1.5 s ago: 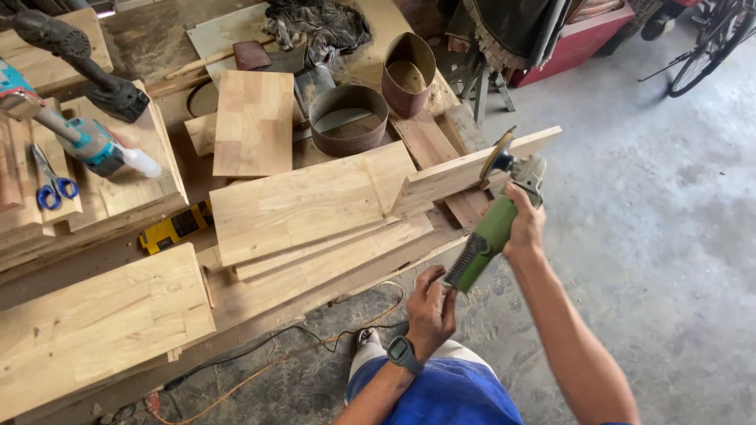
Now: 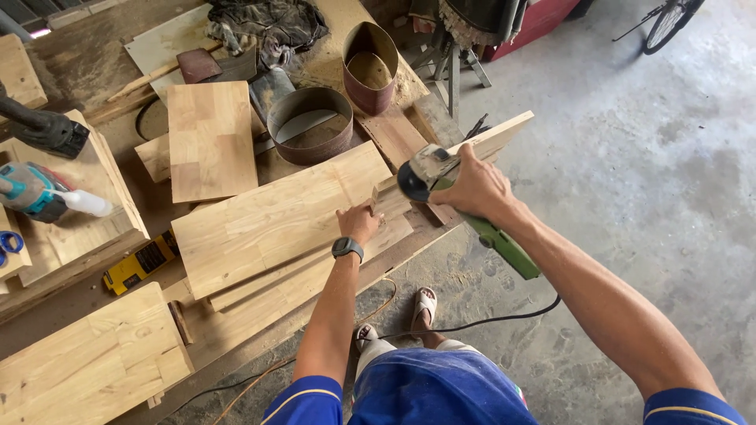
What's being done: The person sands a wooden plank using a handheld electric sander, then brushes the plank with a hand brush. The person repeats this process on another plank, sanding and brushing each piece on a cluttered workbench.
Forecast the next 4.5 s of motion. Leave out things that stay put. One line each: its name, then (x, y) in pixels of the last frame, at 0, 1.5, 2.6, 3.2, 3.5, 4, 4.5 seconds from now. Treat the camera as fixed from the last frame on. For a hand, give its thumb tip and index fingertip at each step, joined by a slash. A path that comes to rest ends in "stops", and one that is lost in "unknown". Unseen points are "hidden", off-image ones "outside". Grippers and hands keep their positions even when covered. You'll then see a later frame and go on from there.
green handheld electric sander: (472, 210) (477, 201) (596, 207) (494, 215) (440, 226) (458, 225) (438, 230)
stacked pair of wide wooden boards: (283, 218) (283, 218) (266, 193) stops
wide brown sanding belt loop: (310, 125) (310, 125) (290, 104) stops
left hand: (383, 213)/(375, 215) (384, 213)/(372, 216) (318, 205)/(307, 181) (381, 221)/(373, 222) (380, 215)/(376, 215) stops
right hand: (423, 200)/(457, 162) (428, 192)/(461, 155) (594, 176)/(615, 180) (457, 201)/(489, 170) (398, 225)/(424, 186) (412, 215)/(440, 181) (391, 226)/(419, 186)

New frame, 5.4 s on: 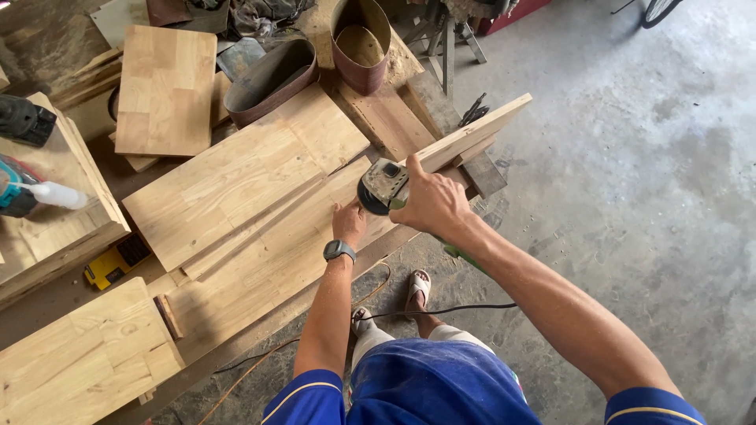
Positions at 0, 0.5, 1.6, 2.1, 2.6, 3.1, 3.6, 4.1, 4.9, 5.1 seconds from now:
green handheld electric sander: (428, 222) (461, 206) (529, 162) (581, 141) (517, 175) (438, 217) (546, 156) (559, 150) (440, 216) (480, 186)
short pale wooden plank: (446, 150) (448, 150) (443, 156) (441, 156) (441, 156) (447, 152) (432, 159) (435, 159) (443, 152) (441, 154)
right hand: (378, 218)/(410, 167) (408, 198)/(450, 157) (490, 145)/(525, 119) (547, 113)/(594, 90) (479, 156)/(514, 129) (389, 212)/(421, 171) (506, 138)/(547, 112) (524, 126)/(564, 105) (399, 207)/(426, 163) (448, 174)/(472, 131)

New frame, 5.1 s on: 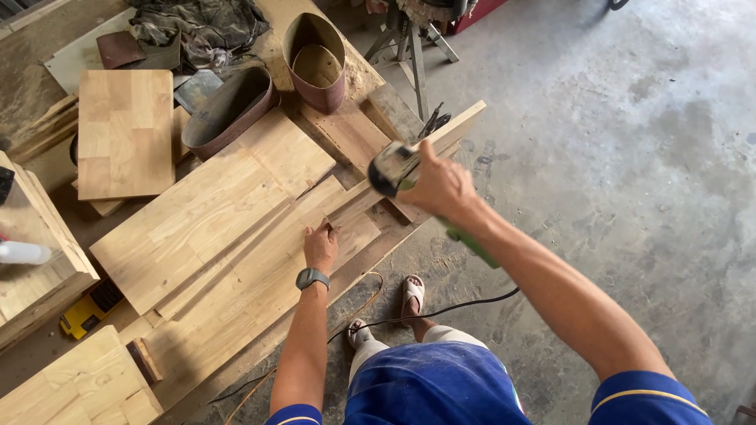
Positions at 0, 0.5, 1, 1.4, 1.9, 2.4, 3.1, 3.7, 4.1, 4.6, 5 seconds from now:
green handheld electric sander: (435, 203) (540, 136) (463, 176) (301, 280) (231, 390) outside outside outside outside outside outside
left hand: (341, 223)/(332, 223) (343, 222)/(336, 229) (377, 284)/(371, 266) (332, 372)/(296, 353) (259, 423)/(250, 394) outside outside outside outside (150, 344)/(119, 334) (178, 232)/(134, 205)
right hand: (400, 194)/(422, 148) (506, 113)/(545, 93) (454, 130)/(461, 137) (264, 251)/(276, 248) (180, 373)/(196, 365) (266, 365)/(269, 348) (398, 244)/(409, 209) (380, 187)/(377, 177) (382, 187)/(380, 180) (385, 181)/(384, 176) unknown

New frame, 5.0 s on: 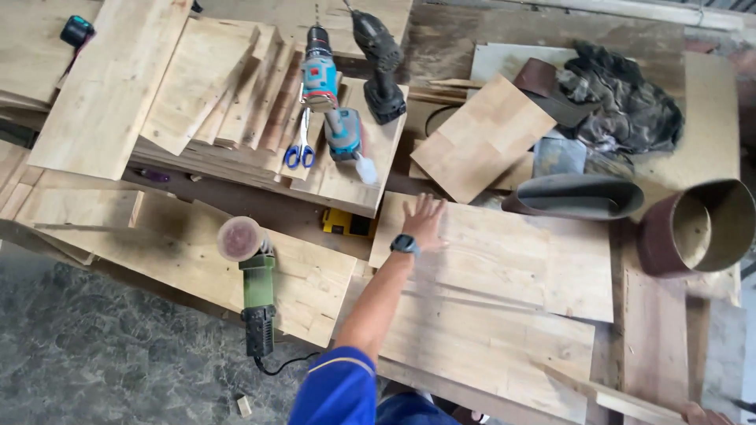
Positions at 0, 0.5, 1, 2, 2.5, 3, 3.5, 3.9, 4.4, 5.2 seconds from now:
stacked pair of wide wooden boards: (494, 256) (492, 256) (477, 258) (474, 328) (502, 338) (491, 337) (483, 280) (475, 284) stops
round brown sanding disc: hidden hidden hidden (495, 255) (489, 270) (496, 249) outside outside outside outside
left hand: (449, 244)/(445, 199) (470, 243)/(457, 198) (473, 233)/(445, 217) (457, 324)/(463, 323) (459, 314)/(458, 318) (463, 334)/(465, 325) (473, 257)/(456, 233) (479, 268)/(486, 241) (580, 405)/(591, 389) (592, 407)/(594, 393)

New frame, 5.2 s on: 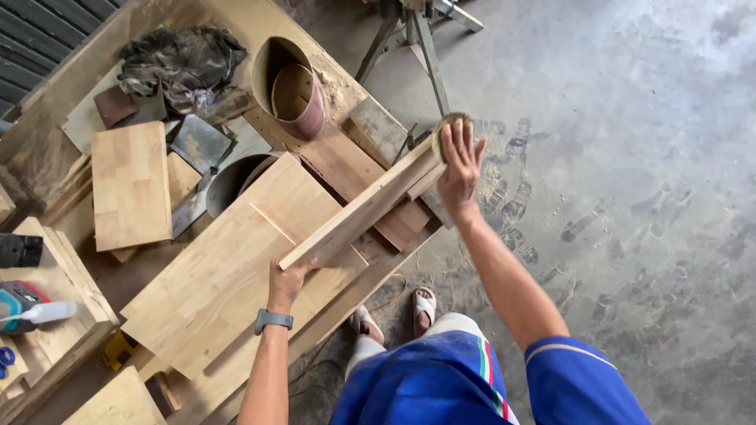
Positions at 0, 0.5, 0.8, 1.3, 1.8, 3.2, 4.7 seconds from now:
round brown sanding disc: (454, 136) (463, 106) (300, 236) (288, 244) (273, 261) (387, 156) (251, 271)
left hand: (321, 259)/(314, 251) (317, 256)/(312, 250) (318, 259)/(311, 250) (322, 254)/(313, 243) (311, 262)/(314, 257) (316, 257)/(313, 243) (302, 260)/(309, 254)
right hand: (452, 152)/(443, 128) (485, 132)/(455, 98) (333, 238)/(303, 234) (324, 241)/(298, 231) (318, 268)/(286, 252) (419, 155)/(392, 155) (287, 272)/(262, 269)

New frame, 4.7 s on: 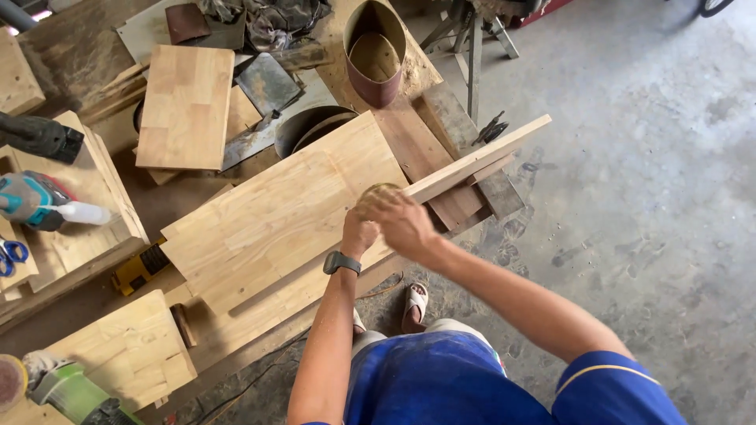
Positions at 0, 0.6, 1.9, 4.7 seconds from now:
short pale wooden plank: (458, 170) (453, 172) (453, 173) outside
round brown sanding disc: (382, 201) (457, 161) (624, 147) (230, 352)
left hand: (375, 216)/(382, 211) (393, 213)/(390, 203) (387, 213)/(371, 184) outside
right hand: (386, 216)/(357, 209) (461, 176)/(434, 163) (619, 152)/(635, 115) (229, 355)/(222, 337)

